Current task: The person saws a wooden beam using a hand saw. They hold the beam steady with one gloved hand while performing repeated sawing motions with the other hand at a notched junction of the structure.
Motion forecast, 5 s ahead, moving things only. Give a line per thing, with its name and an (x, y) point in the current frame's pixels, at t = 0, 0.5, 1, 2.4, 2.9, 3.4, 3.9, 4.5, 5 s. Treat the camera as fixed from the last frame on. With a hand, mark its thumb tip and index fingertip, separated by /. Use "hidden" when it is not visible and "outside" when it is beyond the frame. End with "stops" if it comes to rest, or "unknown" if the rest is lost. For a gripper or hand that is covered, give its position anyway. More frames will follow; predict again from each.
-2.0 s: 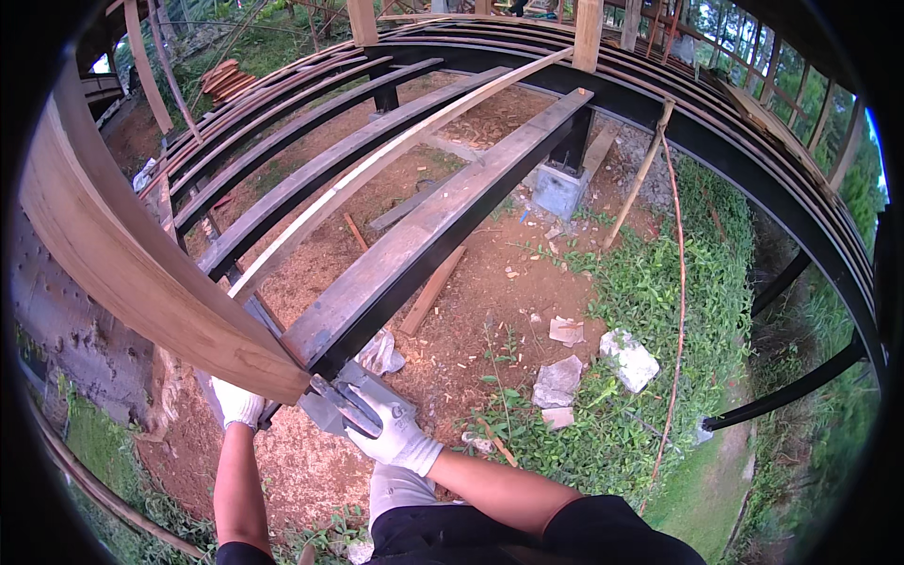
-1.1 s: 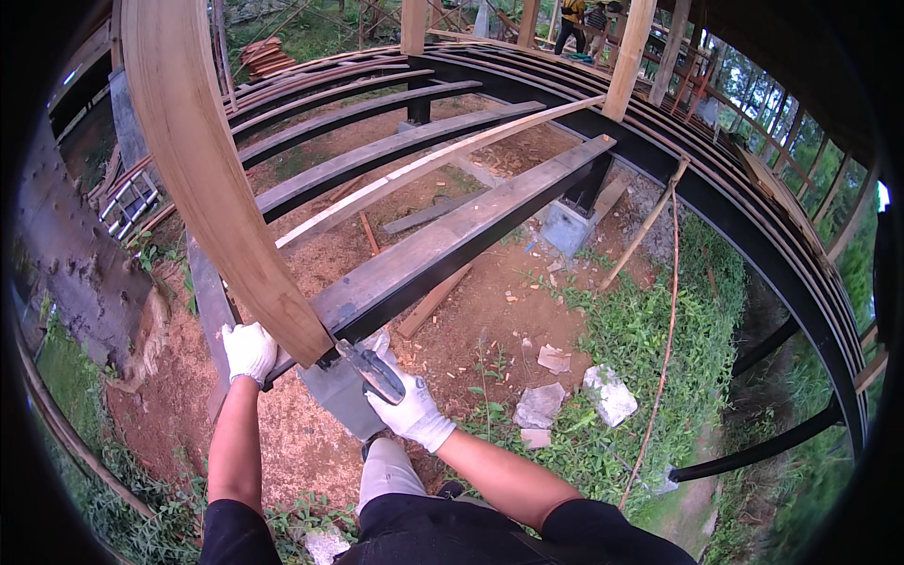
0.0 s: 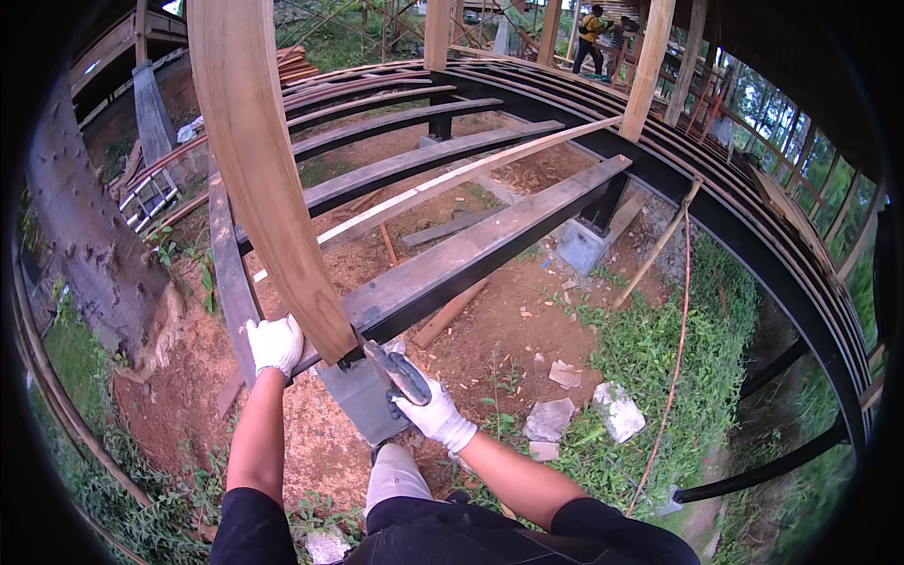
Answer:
hand saw with dark handle: (383, 362) (386, 360) (390, 357) (397, 355) (398, 361) (407, 377) (434, 396) (388, 360) (433, 414)
right hand: (393, 398)/(397, 360) (396, 395)/(400, 360) (396, 391)/(400, 356) (415, 400)/(416, 367) (418, 406)/(421, 368) (434, 417)/(433, 384) (445, 424)/(441, 393) (402, 393)/(405, 361) (446, 450)/(447, 413)

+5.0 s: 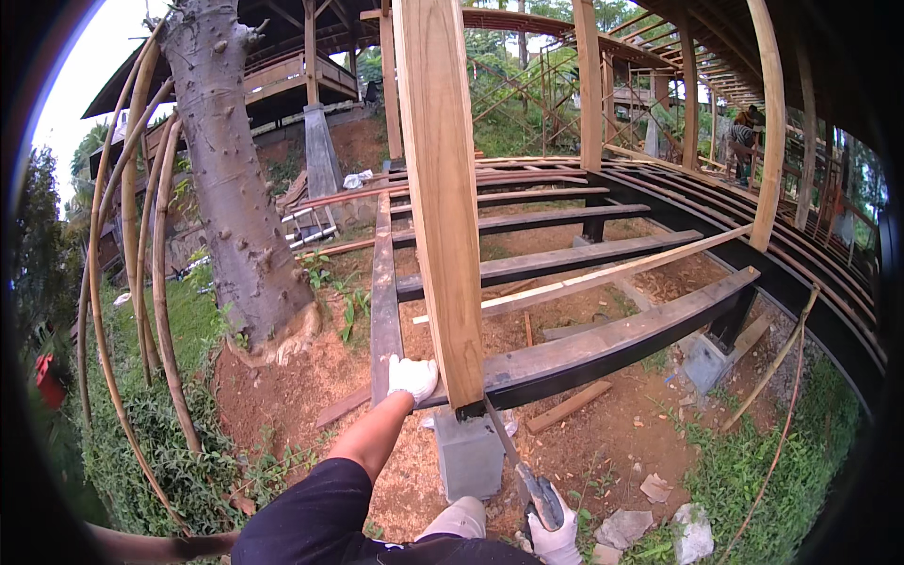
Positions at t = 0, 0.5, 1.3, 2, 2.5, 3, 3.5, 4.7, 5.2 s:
hand saw with dark handle: (523, 473) (525, 491) (504, 450) (505, 433) (502, 422) (498, 417) (498, 421) (499, 470) (489, 446)
left hand: (431, 363)/(424, 375) (429, 370)/(421, 381) (427, 373)/(418, 382) (427, 369)/(418, 378) (432, 371)/(423, 379) (437, 370)/(428, 381) (430, 378)/(422, 374) (409, 386)/(411, 372) (379, 352)/(401, 356)
right hand: (520, 507)/(534, 476) (525, 526)/(539, 492) (507, 488)/(523, 458) (503, 475)/(519, 443) (499, 461)/(514, 436) (500, 456)/(516, 430) (497, 460)/(513, 433) (505, 510)/(522, 480) (496, 492)/(512, 463)

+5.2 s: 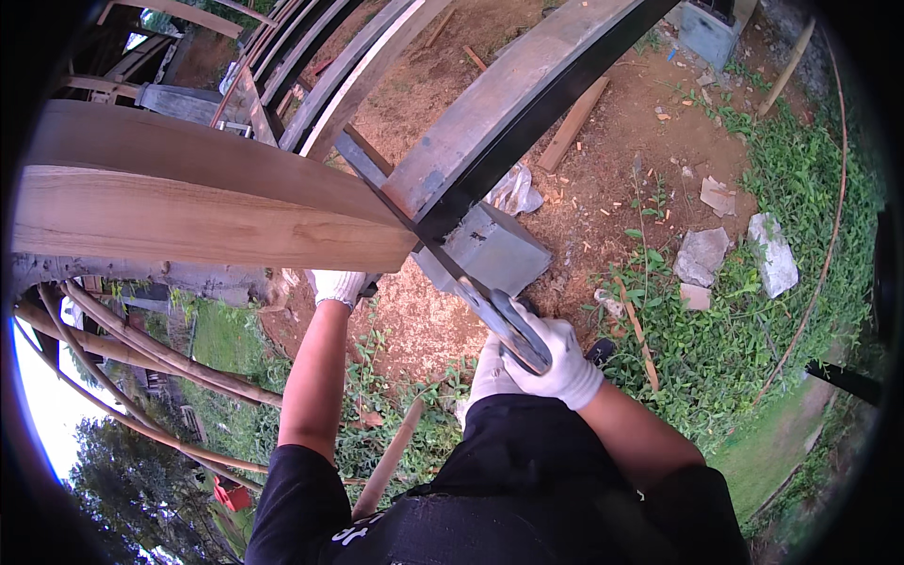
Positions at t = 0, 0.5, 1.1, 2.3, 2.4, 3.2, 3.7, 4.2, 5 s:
hand saw with dark handle: (470, 292) (451, 260) (452, 280) (453, 232) (456, 245) (458, 258) (439, 258) (443, 261) (452, 266)
left hand: (309, 235)/(336, 212) (316, 228)/(339, 208) (355, 221)/(346, 209) (365, 213)/(371, 222) (361, 214)/(369, 225) (371, 211)/(360, 199) (364, 225)/(350, 210) (366, 218)/(350, 202) unknown
right hand: (515, 353)/(513, 305) (494, 327)/(498, 275) (494, 343)/(499, 286) (480, 297)/(481, 243) (482, 304)/(484, 250) (490, 327)/(494, 268) (473, 318)/(473, 262) (471, 325)/(476, 264) (491, 338)/(488, 282)

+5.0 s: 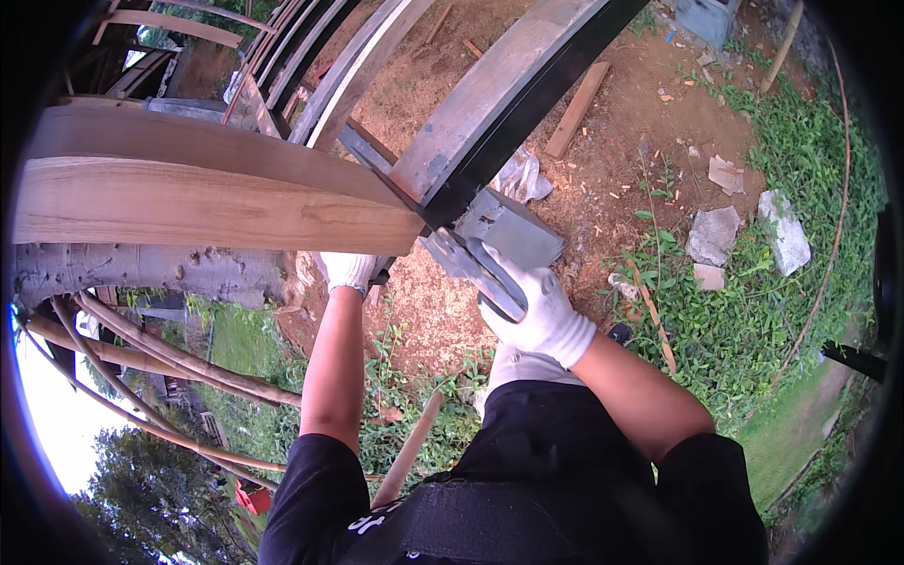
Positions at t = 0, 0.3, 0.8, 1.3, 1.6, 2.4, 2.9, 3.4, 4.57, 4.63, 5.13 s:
hand saw with dark handle: (452, 251) (531, 329) (513, 316) (485, 281) (506, 300) (447, 253) (456, 269) (491, 294) (453, 244) (447, 246) (459, 253)
right hand: (497, 321)/(489, 264) (560, 381)/(558, 326) (538, 369)/(544, 308) (527, 343)/(524, 282) (535, 363)/(532, 303) (486, 308)/(482, 248) (502, 336)/(498, 280) (527, 354)/(528, 296) (482, 298)/(482, 237) (483, 306)/(483, 245) (490, 324)/(488, 260)

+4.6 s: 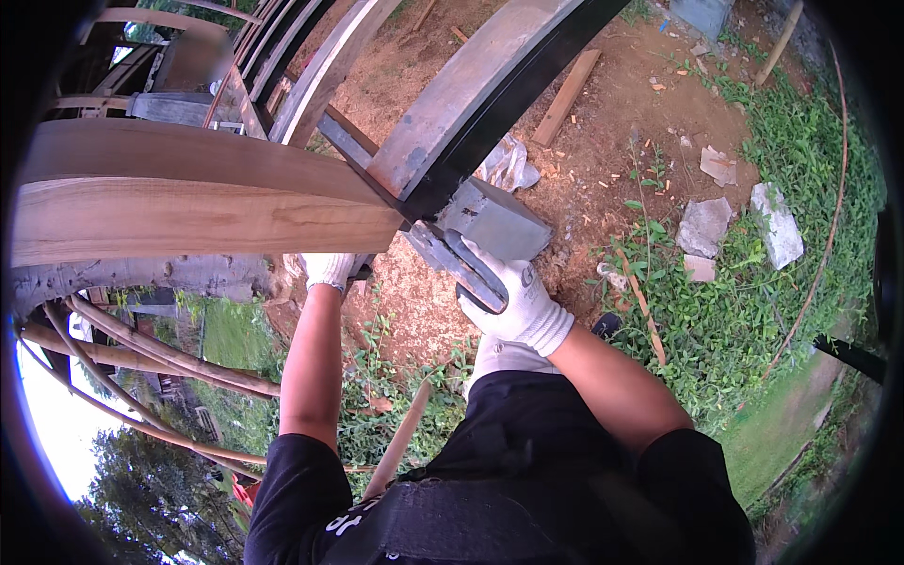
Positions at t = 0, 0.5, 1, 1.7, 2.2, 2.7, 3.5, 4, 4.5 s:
hand saw with dark handle: (428, 242) (440, 250) (466, 277) (423, 223) (436, 225) (445, 230) (450, 252) (434, 238) (431, 237)
left hand: (329, 214)/(341, 202) (315, 218)/(324, 198) (339, 214)/(332, 201) (354, 204)/(344, 198) (355, 209)/(357, 215) (357, 213)/(360, 220) (351, 208)/(343, 196) (316, 213)/(336, 193) (338, 227)/(338, 209)
right hand: (465, 303)/(465, 240) (472, 322)/(470, 257) (503, 347)/(504, 280) (466, 280)/(461, 225) (475, 281)/(470, 228) (478, 285)/(478, 231) (496, 324)/(496, 264) (476, 309)/(476, 251) (468, 298)/(462, 241)

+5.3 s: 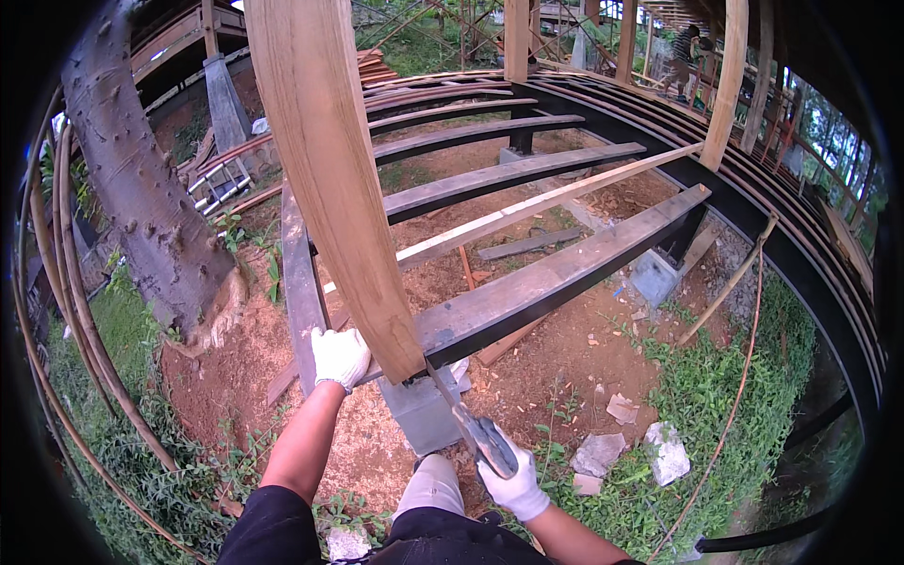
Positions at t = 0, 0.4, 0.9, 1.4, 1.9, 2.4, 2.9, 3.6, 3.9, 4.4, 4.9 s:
hand saw with dark handle: (463, 417) (479, 448) (468, 432) (497, 463) (635, 520) hidden hidden hidden hidden (739, 316) (596, 468)
right hand: (472, 453)/(479, 417) (487, 484)/(492, 448) (476, 475)/(484, 436) (520, 510)/(529, 472) (623, 516)/(628, 513) outside outside (534, 548)/(546, 547) (534, 548)/(546, 548) (698, 389)/(736, 353) (589, 482)/(606, 469)

